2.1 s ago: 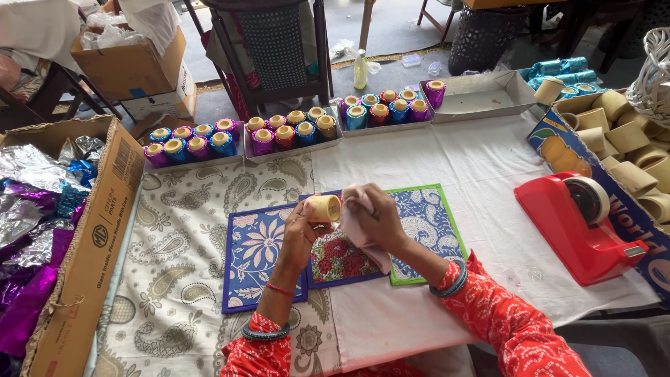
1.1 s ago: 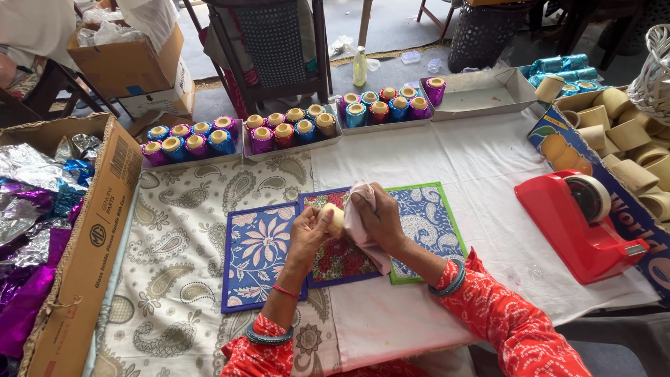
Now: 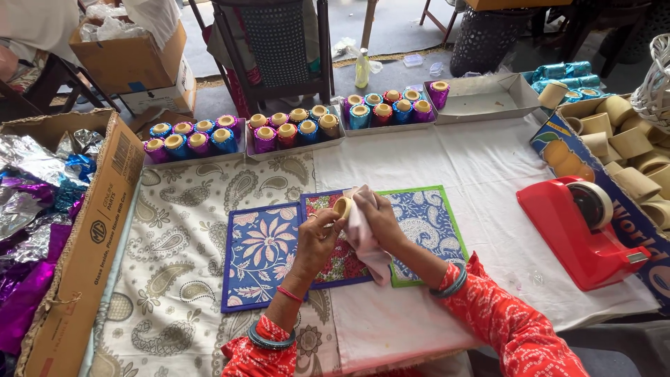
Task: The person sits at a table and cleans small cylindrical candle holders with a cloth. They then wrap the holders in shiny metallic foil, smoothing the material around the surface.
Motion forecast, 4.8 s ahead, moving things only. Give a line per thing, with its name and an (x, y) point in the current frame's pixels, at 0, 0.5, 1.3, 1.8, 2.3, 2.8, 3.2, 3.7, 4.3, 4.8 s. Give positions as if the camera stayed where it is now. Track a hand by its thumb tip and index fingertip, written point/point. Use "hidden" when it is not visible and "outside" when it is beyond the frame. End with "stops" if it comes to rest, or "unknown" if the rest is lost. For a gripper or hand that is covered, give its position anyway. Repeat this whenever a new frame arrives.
left hand: (345, 220)/(344, 216) (345, 222)/(344, 217) (347, 226)/(343, 211) (344, 232)/(344, 223) (345, 229)/(343, 217) (341, 233)/(344, 228) (347, 231)/(340, 218) (346, 236)/(346, 229) (346, 228)/(343, 215) (348, 236)/(346, 229)
right hand: (357, 196)/(352, 200) (356, 197)/(354, 201) (356, 198)/(354, 202) (347, 206)/(351, 201) (350, 203)/(353, 204) (346, 206)/(347, 206) (354, 200)/(355, 204) (345, 203)/(345, 207) (344, 213)/(349, 200) (348, 199)/(346, 210)

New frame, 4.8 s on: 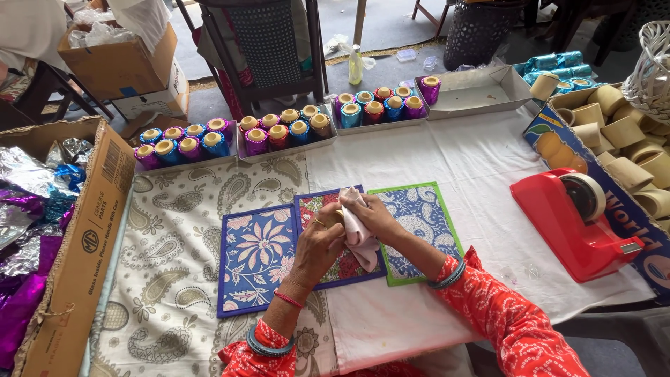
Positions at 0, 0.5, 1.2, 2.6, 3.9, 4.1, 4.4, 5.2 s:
cream cylindrical candle holder: (339, 215) (335, 212) (338, 216) (339, 215) (329, 230) (335, 226) (343, 219) (334, 222)
pale pink cloth: (357, 228) (351, 228) (356, 228) (356, 239) (348, 243) (353, 241) (359, 241) (355, 252)
left hand: (345, 236)/(343, 230) (336, 231)/(335, 219) (336, 230)/(334, 221) (335, 220)/(341, 210) (347, 229)/(319, 193) (344, 236)/(324, 193) (349, 230)/(338, 207) (317, 212)/(334, 221)
right hand: (344, 199)/(342, 210) (338, 216)/(344, 202) (344, 202)/(345, 204) (358, 193)/(352, 198) (335, 227)/(339, 215) (342, 232)/(345, 224) (351, 217)/(357, 215) (340, 238)/(345, 227)

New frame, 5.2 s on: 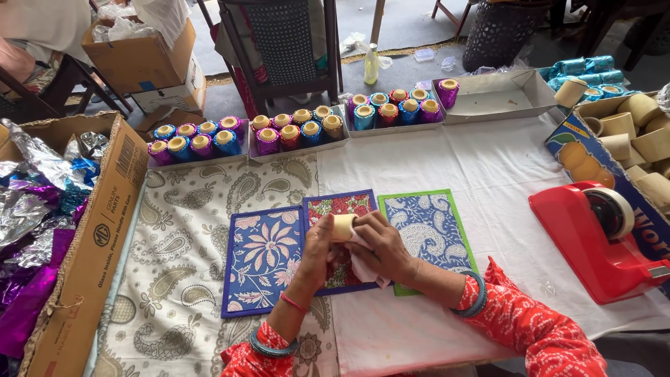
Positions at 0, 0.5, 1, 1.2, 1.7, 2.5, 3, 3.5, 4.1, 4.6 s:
cream cylindrical candle holder: (343, 227) (348, 235) (355, 228) (353, 231) (354, 222) (325, 215) (342, 225) (338, 229) (336, 232) (341, 228)
pale pink cloth: (364, 260) (371, 252) (375, 253) (376, 252) (373, 253) (377, 240) (422, 192) stops
left hand: (327, 216)/(344, 225) (334, 219)/(350, 233) (354, 232)/(351, 207) (347, 225)/(350, 220) (356, 238)/(348, 212) (339, 223)/(319, 199) (356, 234)/(339, 210) (349, 244)/(334, 205) (346, 247)/(332, 209) (351, 241)/(336, 204)
right hand: (349, 243)/(355, 233) (362, 229)/(355, 214) (367, 225)/(361, 213) (368, 226)/(361, 212) (362, 220)/(356, 224) (360, 229)/(355, 220) (406, 194)/(417, 174) (519, 213)/(529, 193) outside outside

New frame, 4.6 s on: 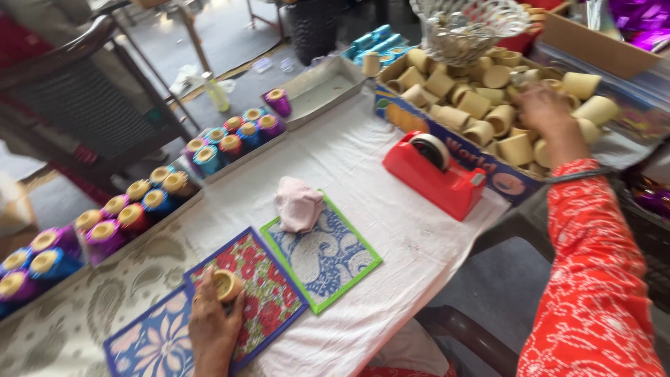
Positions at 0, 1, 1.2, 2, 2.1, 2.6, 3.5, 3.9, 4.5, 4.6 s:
cream cylindrical candle holder: (225, 286) (188, 309) stops
pale pink cloth: (297, 204) (297, 204) (297, 204) (283, 197) (286, 204) (262, 259) (238, 264) (227, 261) (235, 266) (236, 265)
small round cream holder piece: hidden (293, 211) (232, 284) (251, 285) (249, 282) (232, 284) (227, 264) (224, 271) (220, 280) (220, 278)
left hand: (242, 293)/(206, 266) (240, 285)/(247, 263) (230, 288)/(249, 266) (246, 291)/(256, 272) (240, 290)/(257, 273) (227, 289)/(240, 272) (225, 272)/(234, 263) (229, 272)/(234, 266) (227, 278)/(218, 266) (230, 275)/(225, 263)
right hand: (523, 114)/(514, 99) (302, 228)/(291, 205) (241, 293)/(229, 280) (291, 228)/(282, 219) (284, 216)/(279, 212) (248, 291)/(226, 278) (233, 272)/(221, 258) (235, 275)/(223, 262) (233, 282)/(219, 273) (231, 282)/(218, 275)

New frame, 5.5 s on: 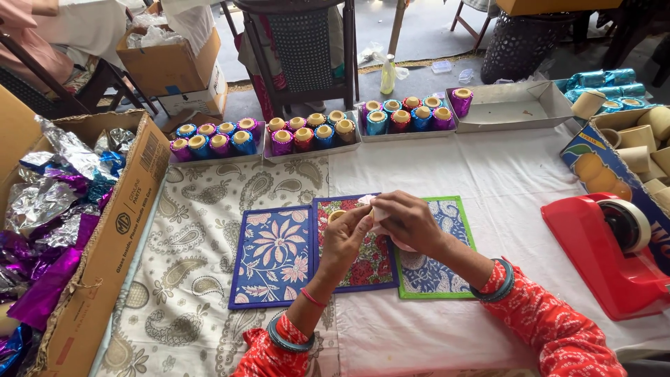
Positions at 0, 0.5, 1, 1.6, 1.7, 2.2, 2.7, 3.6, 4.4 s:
pale pink cloth: (381, 217) (375, 211) (377, 217) (383, 233) (386, 233) (399, 237) (390, 237) (389, 223) (386, 223)
small round cream holder piece: (372, 215) (362, 214) (358, 217) (358, 218) (359, 218) (363, 211) (364, 214) (352, 186) (348, 185)
left hand: (367, 218)/(373, 204) (372, 221)/(374, 210) (371, 226)/(374, 217) (353, 212)/(359, 212) (353, 209)/(362, 218) (369, 220)/(360, 202) (365, 215)/(361, 207) (357, 191)/(358, 189) (343, 188)/(339, 177)
right hand: (376, 222)/(372, 200) (380, 222)/(370, 200) (378, 225)/(370, 210) (376, 232)/(363, 215) (379, 234)/(365, 215) (382, 208)/(373, 195) (376, 224)/(370, 200) (366, 191)/(365, 169) (362, 201)/(360, 180)

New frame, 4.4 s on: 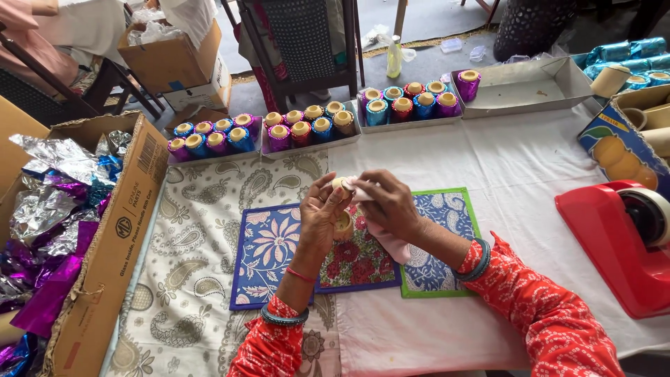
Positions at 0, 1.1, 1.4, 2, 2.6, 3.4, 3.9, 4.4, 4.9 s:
cream cylindrical candle holder: (342, 224) (342, 224) (342, 224) (342, 224) (337, 225) (350, 220) stops
pale pink cloth: (383, 224) (379, 240) (375, 246) (450, 254) stops
small round cream holder piece: (341, 185) (345, 188) (338, 189) (350, 200) (383, 212) (413, 216) stops
left hand: (336, 189)/(332, 177) (337, 188)/(344, 180) (340, 190)/(338, 173) (351, 195)/(347, 179) (358, 218)/(339, 188) (358, 239)/(352, 195) (361, 240)/(356, 199) (369, 242)/(357, 199) (370, 239)/(357, 200)
right hand: (357, 201)/(353, 180) (359, 199)/(353, 177) (356, 205)/(348, 180) (364, 216)/(350, 181) (384, 214)/(381, 211) (390, 192)/(379, 176) (384, 201)/(378, 189) (390, 202)/(388, 190) (453, 227)/(457, 226)

